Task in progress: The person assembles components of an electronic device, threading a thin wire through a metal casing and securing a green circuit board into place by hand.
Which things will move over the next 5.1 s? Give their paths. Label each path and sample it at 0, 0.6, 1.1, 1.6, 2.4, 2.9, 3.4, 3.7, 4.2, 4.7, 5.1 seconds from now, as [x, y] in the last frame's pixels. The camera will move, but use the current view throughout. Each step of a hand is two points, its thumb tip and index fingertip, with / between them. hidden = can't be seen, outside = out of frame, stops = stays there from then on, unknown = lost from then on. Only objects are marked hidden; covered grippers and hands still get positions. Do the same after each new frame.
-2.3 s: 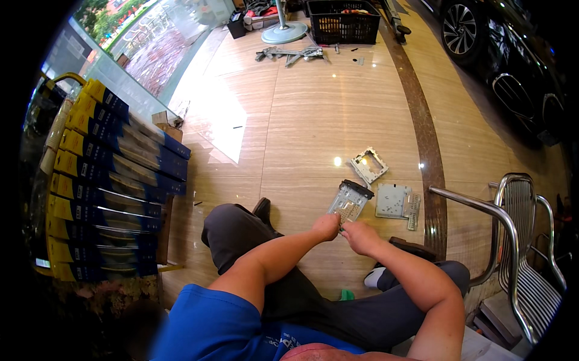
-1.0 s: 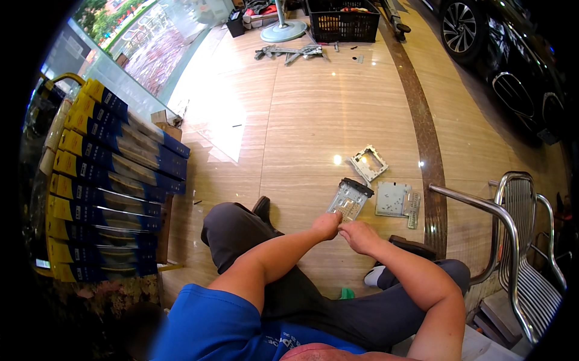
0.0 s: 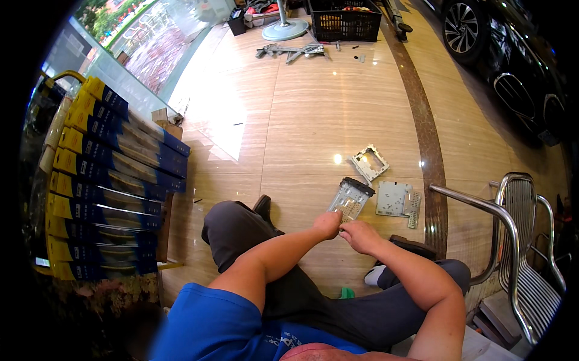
thin black hex key: hidden hidden [343, 226] [343, 227] [352, 218] [358, 211] [357, 212] [356, 210] [373, 244] hidden hidden
left hand: [338, 225]/[336, 220] [338, 225]/[338, 222] [339, 224]/[337, 222] [339, 223]/[337, 223] [335, 222]/[334, 222] [335, 221]/[330, 220] [334, 221]/[329, 221] [337, 216]/[333, 217] [348, 208]/[346, 210] [351, 213]/[349, 213] [350, 187]/[350, 179]
right hand: [341, 235]/[341, 230] [342, 233]/[346, 230] [342, 232]/[347, 230] [346, 231]/[346, 227] [351, 226]/[352, 222] [364, 211]/[366, 209] [361, 213]/[364, 211] [365, 214]/[365, 212] [359, 209]/[356, 213] [357, 212]/[355, 215] [396, 198]/[396, 198]

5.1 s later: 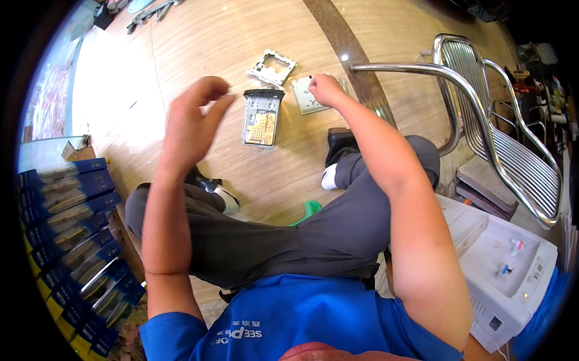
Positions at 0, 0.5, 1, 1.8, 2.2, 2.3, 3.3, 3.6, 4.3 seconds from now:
small perforated metal shield plate: [261, 127] [261, 127] [261, 127] [261, 127] [255, 129] [255, 129] [255, 129] [281, 118] [333, 98]
left hand: [227, 98]/[226, 90] [228, 142]/[225, 121] [234, 146]/[233, 127] [202, 118]/[196, 99] [203, 120]/[197, 99] [204, 121]/[198, 100] [208, 122]/[203, 100] [210, 122]/[206, 98] [221, 124]/[218, 100]
right hand: [310, 89]/[310, 89] [318, 110]/[320, 110] [317, 103]/[318, 104] [289, 90]/[292, 90] [258, 141]/[263, 120] [257, 149]/[263, 122] [267, 142]/[266, 119] [269, 124]/[272, 120] [348, 92]/[348, 92]

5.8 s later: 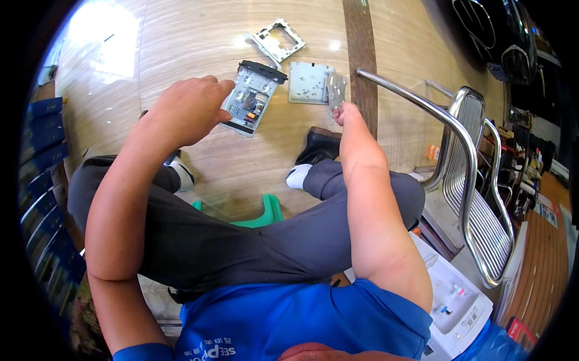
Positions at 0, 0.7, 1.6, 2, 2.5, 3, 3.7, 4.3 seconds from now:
car stereo unit with black faceplate and green circuit board: [252, 97] [248, 106] [253, 107] [257, 108] [251, 107] stops
thin black hex key: hidden hidden [281, 112] [286, 109] [294, 98] [261, 108] [260, 120] hidden
left hand: [223, 113]/[223, 90] [193, 96]/[194, 62] [182, 104]/[179, 77] [193, 106]/[190, 81] [211, 109]/[213, 78] [250, 131]/[253, 111] [252, 126]/[249, 124] [243, 110]/[237, 109]
right hand: [340, 104]/[339, 103] [229, 91]/[237, 82] [283, 103]/[284, 93] [287, 106]/[285, 96] [280, 75]/[277, 77] [260, 100]/[251, 100] [265, 130]/[264, 119] [284, 115]/[282, 101]

